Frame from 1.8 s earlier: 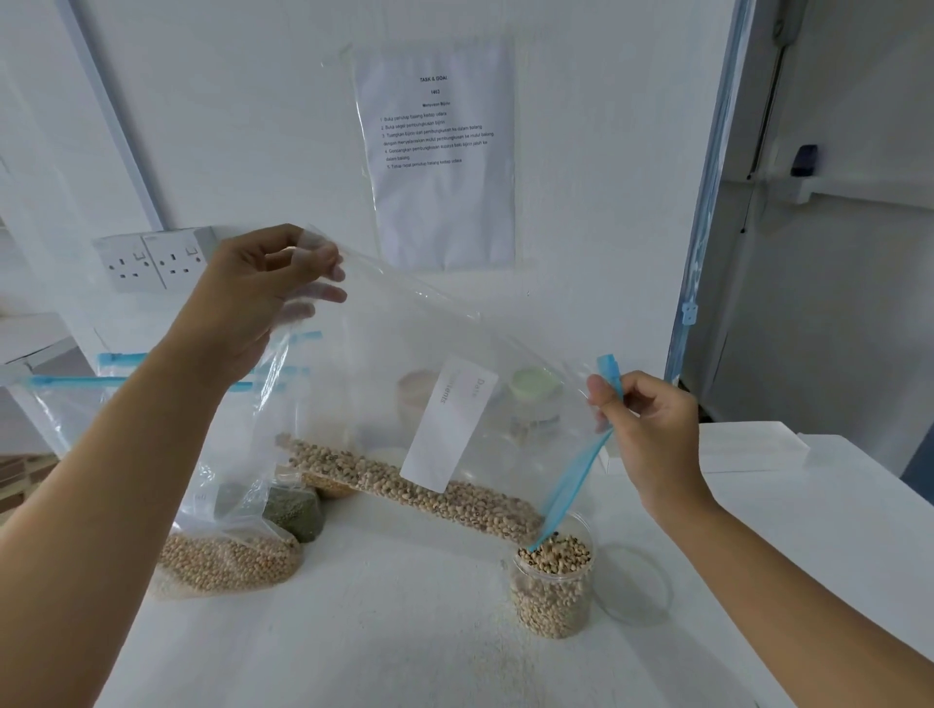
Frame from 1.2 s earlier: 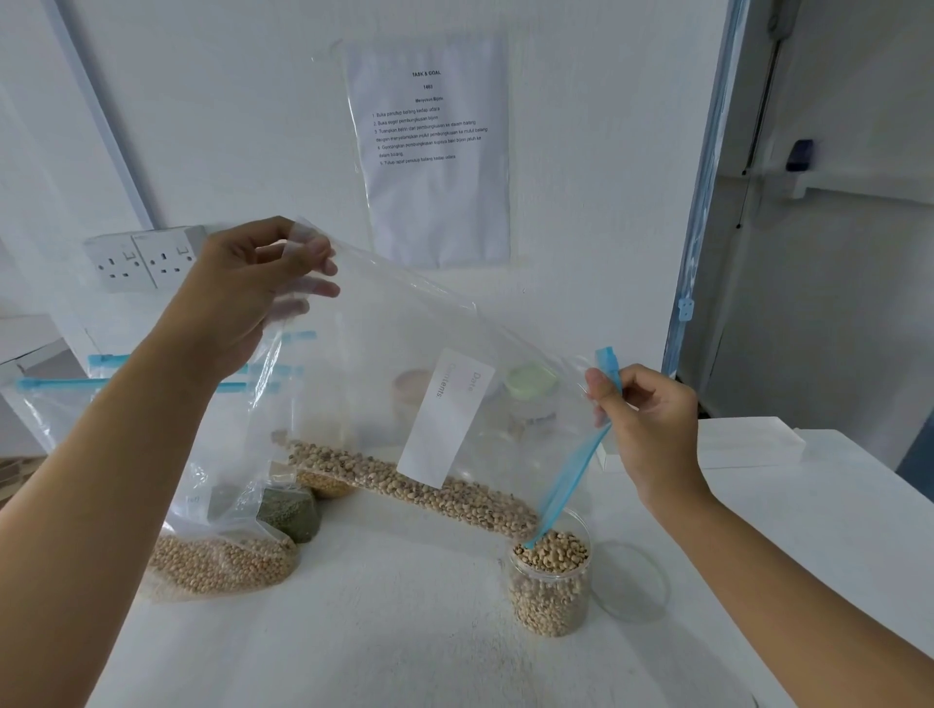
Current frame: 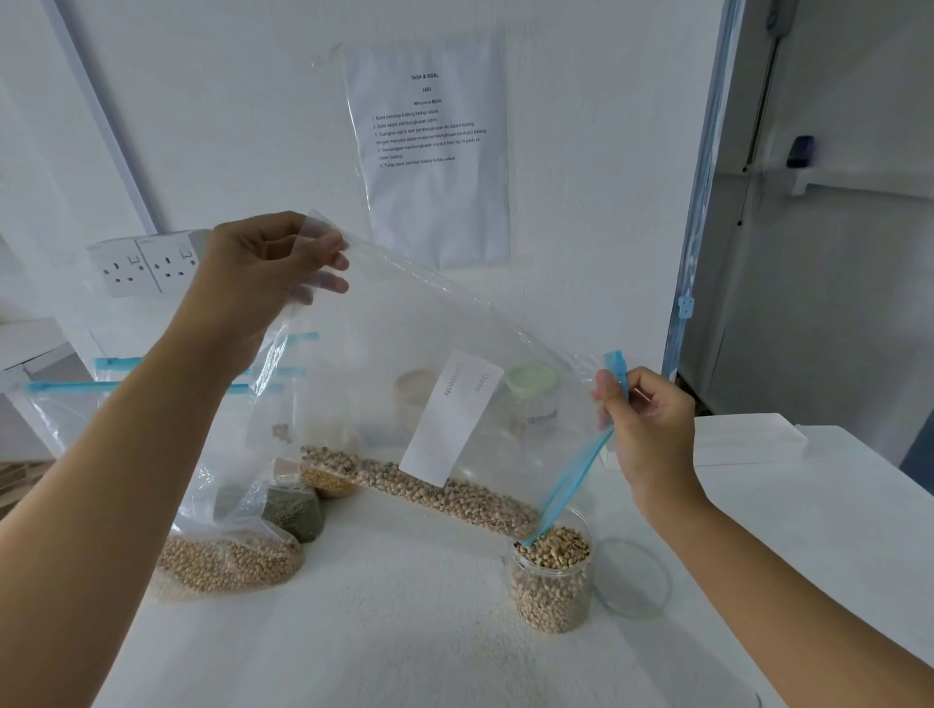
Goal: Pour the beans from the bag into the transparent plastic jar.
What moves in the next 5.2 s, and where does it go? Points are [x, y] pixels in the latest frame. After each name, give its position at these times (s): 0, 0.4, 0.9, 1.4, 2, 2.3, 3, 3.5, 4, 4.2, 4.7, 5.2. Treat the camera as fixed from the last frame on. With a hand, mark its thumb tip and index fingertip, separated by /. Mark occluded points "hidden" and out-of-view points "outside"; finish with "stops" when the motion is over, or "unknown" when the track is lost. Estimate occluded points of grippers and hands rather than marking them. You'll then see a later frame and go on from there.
clear zip bag with blue seal and white label: [441, 413] [446, 415] [450, 415] [450, 416] [450, 413] [452, 405] [456, 386] [463, 380] [480, 372] [484, 372] [493, 368] [504, 376]
left hand: [339, 235]/[341, 245] [346, 240]/[349, 253] [359, 245]/[356, 255] [357, 247]/[353, 260] [351, 248]/[346, 259] [364, 224]/[355, 236] [383, 183]/[376, 195] [399, 165]/[394, 175] [437, 161]/[430, 176] [443, 157]/[438, 170] [456, 149]/[447, 163] [487, 156]/[475, 173]
right hand: [604, 369]/[603, 405] [610, 374]/[611, 412] [616, 381]/[619, 414] [611, 379]/[624, 416] [618, 378]/[634, 414] [619, 375]/[635, 412] [625, 371]/[637, 406] [627, 367]/[633, 398] [652, 374]/[645, 406] [654, 375]/[649, 410] [662, 373]/[656, 402] [673, 384]/[668, 414]

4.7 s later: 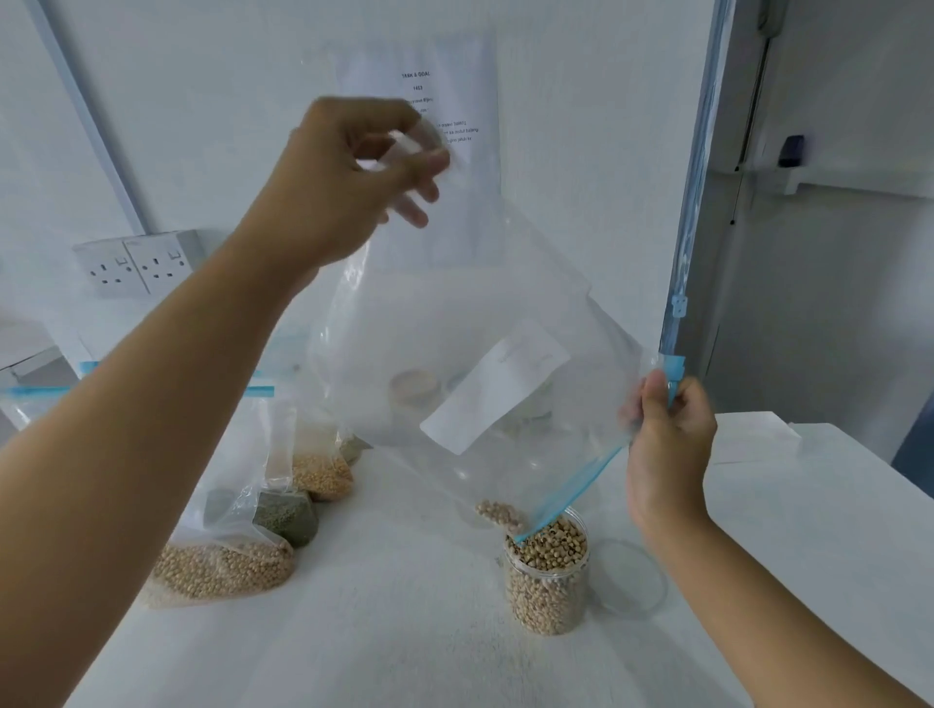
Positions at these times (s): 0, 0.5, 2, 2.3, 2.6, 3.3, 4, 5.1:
clear zip bag with blue seal and white label: [485, 369] [496, 377] [490, 387] [488, 407] [519, 372] [533, 359] [514, 350] [517, 368]
left hand: [445, 147]/[436, 161] [477, 154]/[464, 171] [420, 329]/[422, 226] [378, 331]/[372, 333] [454, 233]/[446, 246] [507, 201]/[493, 223] [464, 199]/[439, 212] [396, 322]/[395, 282]
right hand: [655, 372]/[649, 402] [667, 383]/[662, 414] [670, 400]/[658, 425] [671, 396]/[652, 415] [680, 411]/[666, 419] [685, 422]/[673, 431] [680, 392]/[668, 404] [649, 390]/[643, 392]

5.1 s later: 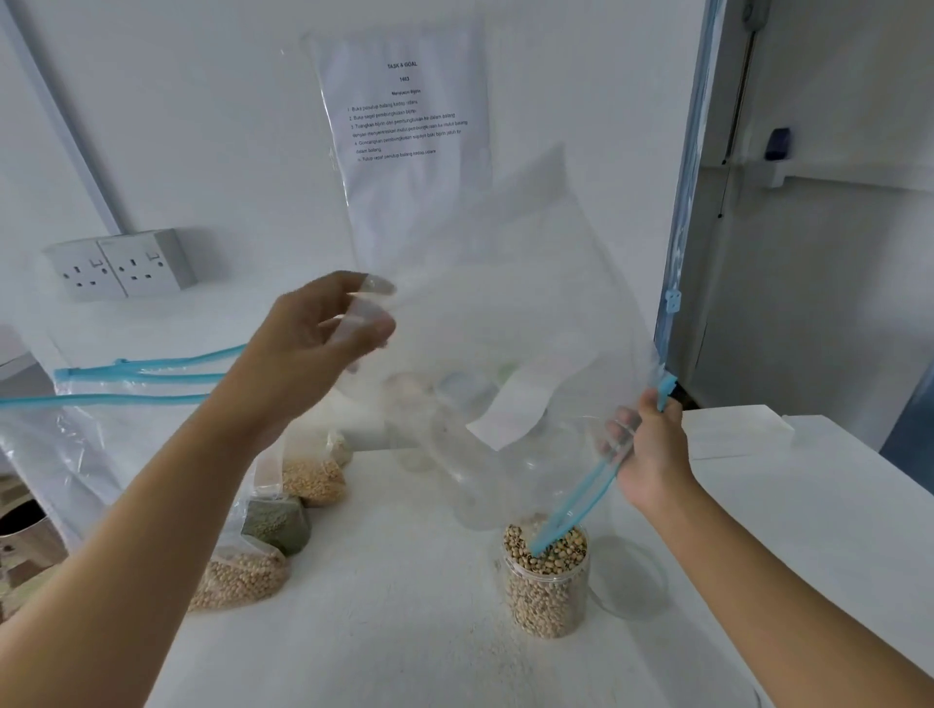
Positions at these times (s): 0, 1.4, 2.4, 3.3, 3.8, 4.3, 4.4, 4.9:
clear zip bag with blue seal and white label: [514, 368] [484, 431] [490, 500] [698, 554] [784, 599] [773, 597] [779, 595] [783, 596]
long white rectangular tray: [702, 434] [702, 434] [702, 434] [702, 434] [702, 434] [702, 434] [702, 434] [738, 416]
left hand: [388, 323]/[386, 281] [354, 489]/[340, 486] [449, 296]/[463, 327] [589, 327]/[597, 352] [609, 435]/[610, 433] [645, 494]/[650, 481] [654, 472]/[650, 460] [652, 454]/[643, 444]
right hand: [647, 388]/[641, 390] [593, 313]/[596, 325] [491, 321]/[526, 332] [799, 444]/[791, 436] [799, 420]/[812, 420] [762, 487]/[772, 455] [759, 496]/[764, 463] [765, 509]/[746, 490]

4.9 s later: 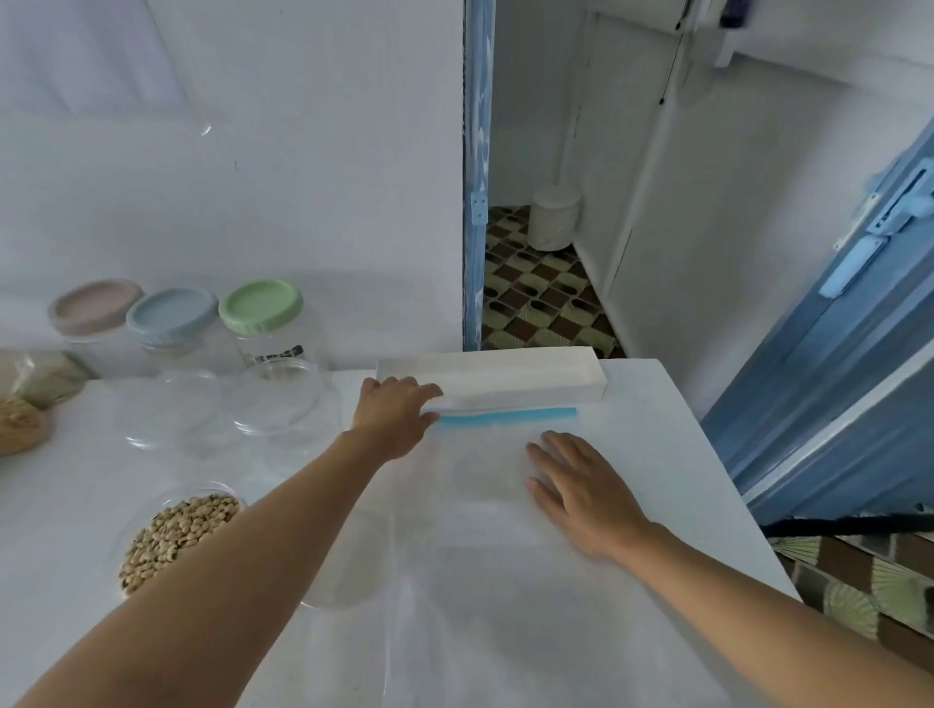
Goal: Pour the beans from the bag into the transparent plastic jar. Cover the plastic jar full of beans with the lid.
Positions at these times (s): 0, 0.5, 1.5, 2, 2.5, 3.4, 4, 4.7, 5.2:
transparent plastic jar of beans: [184, 549] [184, 549] [184, 549] [189, 569] [145, 565] [144, 570] [154, 569] [152, 568] [181, 559]
clear round jar lid: [346, 558] [346, 558] [335, 556] [347, 545] [198, 470] [126, 541] [132, 536] [146, 532] [133, 536]
long white rectangular tray: [492, 380] [501, 391] [494, 436] stops
left hand: [436, 403]/[437, 388] [425, 413]/[434, 413] [153, 522]/[159, 481] [168, 624]/[182, 494] [119, 615]/[133, 498] [109, 617]/[149, 500] [131, 606]/[158, 507] [125, 604]/[159, 498] [151, 610]/[172, 519]
right hand: [531, 478]/[532, 448] [533, 484]/[560, 487] [298, 581]/[298, 507] [268, 600]/[282, 517] [86, 508]/[132, 440] [47, 630]/[25, 512] outside/[75, 507] outside/[109, 482] [30, 640]/[20, 554]

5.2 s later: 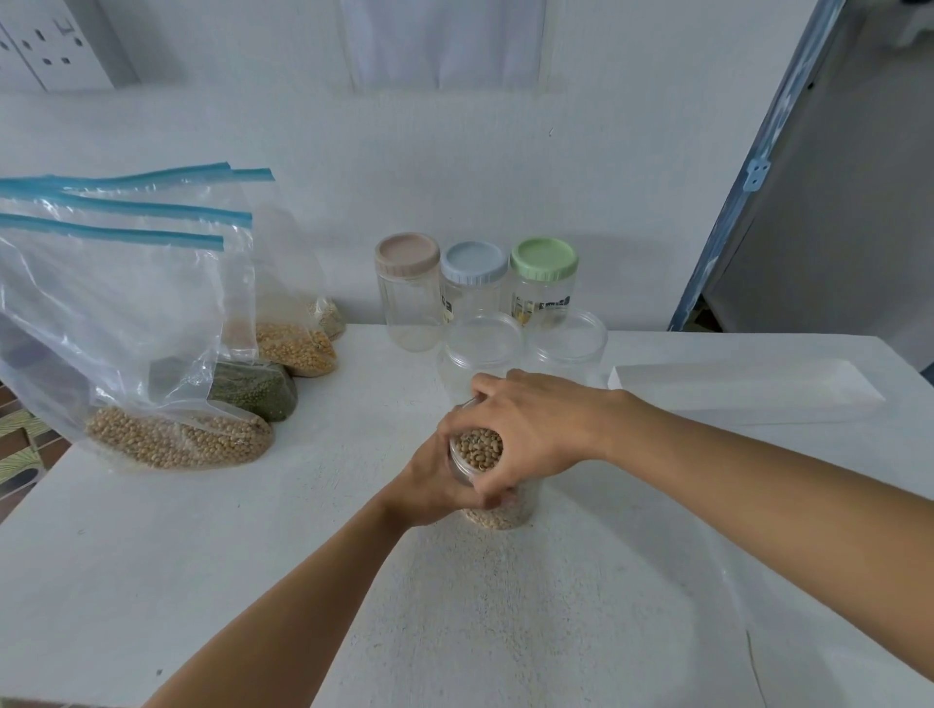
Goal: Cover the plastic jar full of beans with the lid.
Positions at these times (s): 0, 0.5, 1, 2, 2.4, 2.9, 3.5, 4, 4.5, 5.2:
transparent plastic jar of beans: [493, 467] [494, 466] [497, 467] [497, 471] [499, 474] [499, 475] [512, 477] [504, 454] [479, 414] [461, 368]
clear round jar lid: [492, 436] [492, 437] [494, 437] [495, 442] [499, 444] [497, 447] [509, 447] [505, 428] [479, 387] [461, 341]
empty transparent plastic jar: [483, 358] [483, 358] [483, 358] [483, 358] [483, 358] [483, 358] [483, 358] [492, 358] [392, 383] [384, 390]
clear round jar lid: [483, 340] [483, 340] [483, 340] [483, 340] [483, 340] [483, 340] [483, 340] [491, 338] [387, 359] [378, 367]
left hand: [493, 501]/[492, 432] [500, 496]/[495, 415] [509, 498]/[496, 422] [512, 498]/[500, 415] [511, 504]/[507, 423] [523, 500]/[500, 436] [424, 409]/[441, 386] [466, 328]/[460, 338] [355, 354]/[368, 367] [350, 351]/[364, 369]
right hand: [479, 496]/[438, 435] [495, 492]/[439, 443] [439, 445]/[492, 414] [474, 487]/[439, 442] [478, 486]/[444, 438] [466, 482]/[449, 425] [489, 496]/[475, 426] [482, 471]/[476, 404] [450, 421]/[460, 371] [437, 366]/[450, 329]

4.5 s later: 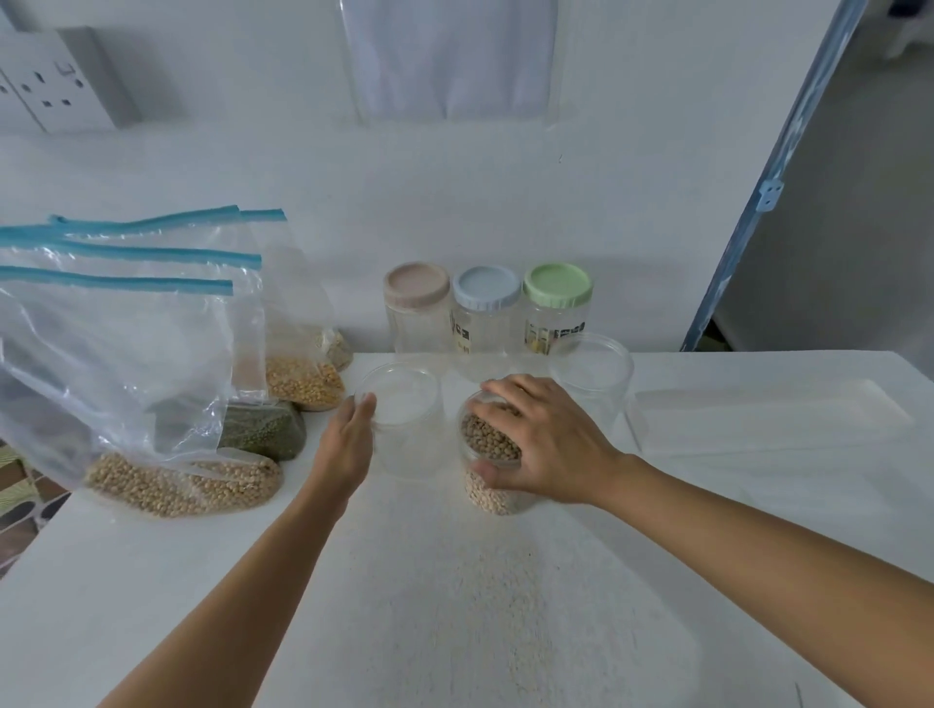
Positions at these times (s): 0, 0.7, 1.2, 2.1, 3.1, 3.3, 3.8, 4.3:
transparent plastic jar of beans: [501, 453] [479, 404] [485, 397] stops
clear round jar lid: [499, 425] [479, 375] stops
empty transparent plastic jar: [406, 419] [397, 427] [453, 487] [498, 507] stops
clear round jar lid: [400, 394] [390, 404] [446, 459] [497, 479] [494, 475] [497, 480] [495, 482] [505, 467]
left hand: [367, 391]/[380, 403] [364, 392]/[377, 406] [419, 455]/[421, 460] [527, 521]/[500, 472] [506, 549]/[507, 470] [508, 551]/[506, 465] [509, 549]/[506, 469] [511, 554]/[498, 454]
right hand: [471, 462]/[477, 406] [453, 402]/[465, 361] [457, 472]/[456, 431] [443, 502]/[459, 454] [447, 504]/[458, 444] [483, 540]/[446, 497] [444, 514]/[429, 465] [499, 514]/[461, 462]

